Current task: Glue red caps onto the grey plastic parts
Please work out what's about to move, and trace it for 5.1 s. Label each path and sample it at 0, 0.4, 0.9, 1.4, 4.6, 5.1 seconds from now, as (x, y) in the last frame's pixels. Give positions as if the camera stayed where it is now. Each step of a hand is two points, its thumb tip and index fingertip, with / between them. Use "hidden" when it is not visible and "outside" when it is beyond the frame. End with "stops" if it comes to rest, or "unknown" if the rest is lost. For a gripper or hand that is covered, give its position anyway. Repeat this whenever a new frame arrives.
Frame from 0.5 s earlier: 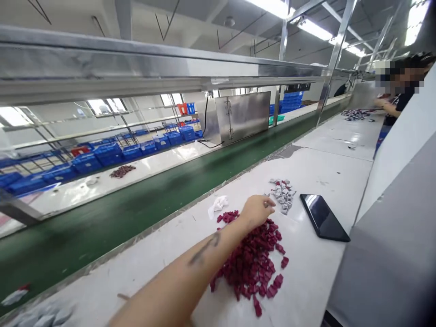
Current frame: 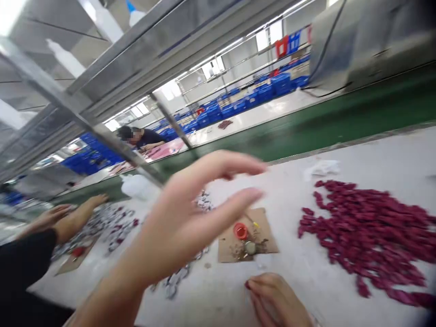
grey plastic part: hidden (184, 278) (217, 298) (224, 302) (206, 182) (206, 182)
dark red cap: hidden hidden (223, 273) (221, 270) (208, 181) (208, 181)
left hand: (256, 193)/(263, 182) (185, 278)/(184, 270) (216, 304)/(209, 285) (220, 308)/(225, 310) unknown

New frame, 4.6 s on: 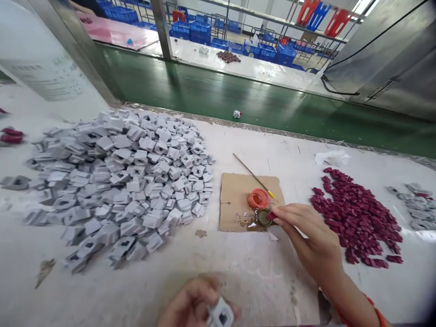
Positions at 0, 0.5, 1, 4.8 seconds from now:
grey plastic part: hidden hidden (240, 287) (223, 119)
dark red cap: (272, 216) (265, 217) (276, 230) hidden
right hand: (280, 218)/(271, 212) (278, 221)/(265, 216) (285, 238)/(278, 228) (285, 223)/(271, 214)

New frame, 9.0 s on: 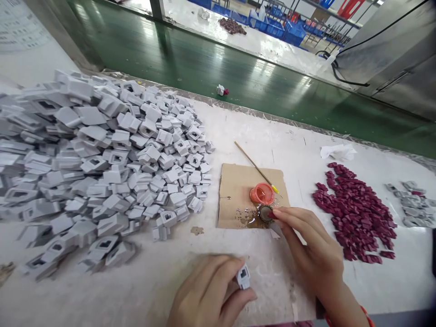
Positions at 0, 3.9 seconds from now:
grey plastic part: (243, 276) (123, 53)
dark red cap: (273, 215) (140, 62)
right hand: (285, 223)/(274, 215) (294, 241)/(292, 231)

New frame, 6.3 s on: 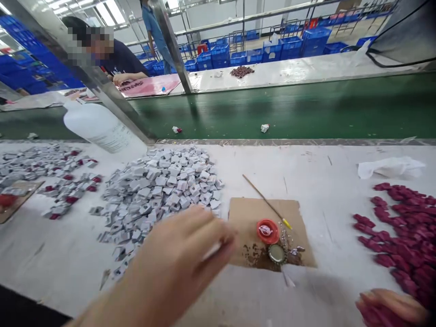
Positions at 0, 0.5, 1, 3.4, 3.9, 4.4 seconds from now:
grey plastic part: hidden (213, 278) hidden (244, 134) stops
dark red cap: hidden (317, 301) (282, 252) (251, 133) stops
dark red cap: hidden hidden hidden hidden (317, 293) (272, 255)
left hand: (236, 228)/(233, 234) (210, 298)/(217, 295) unknown

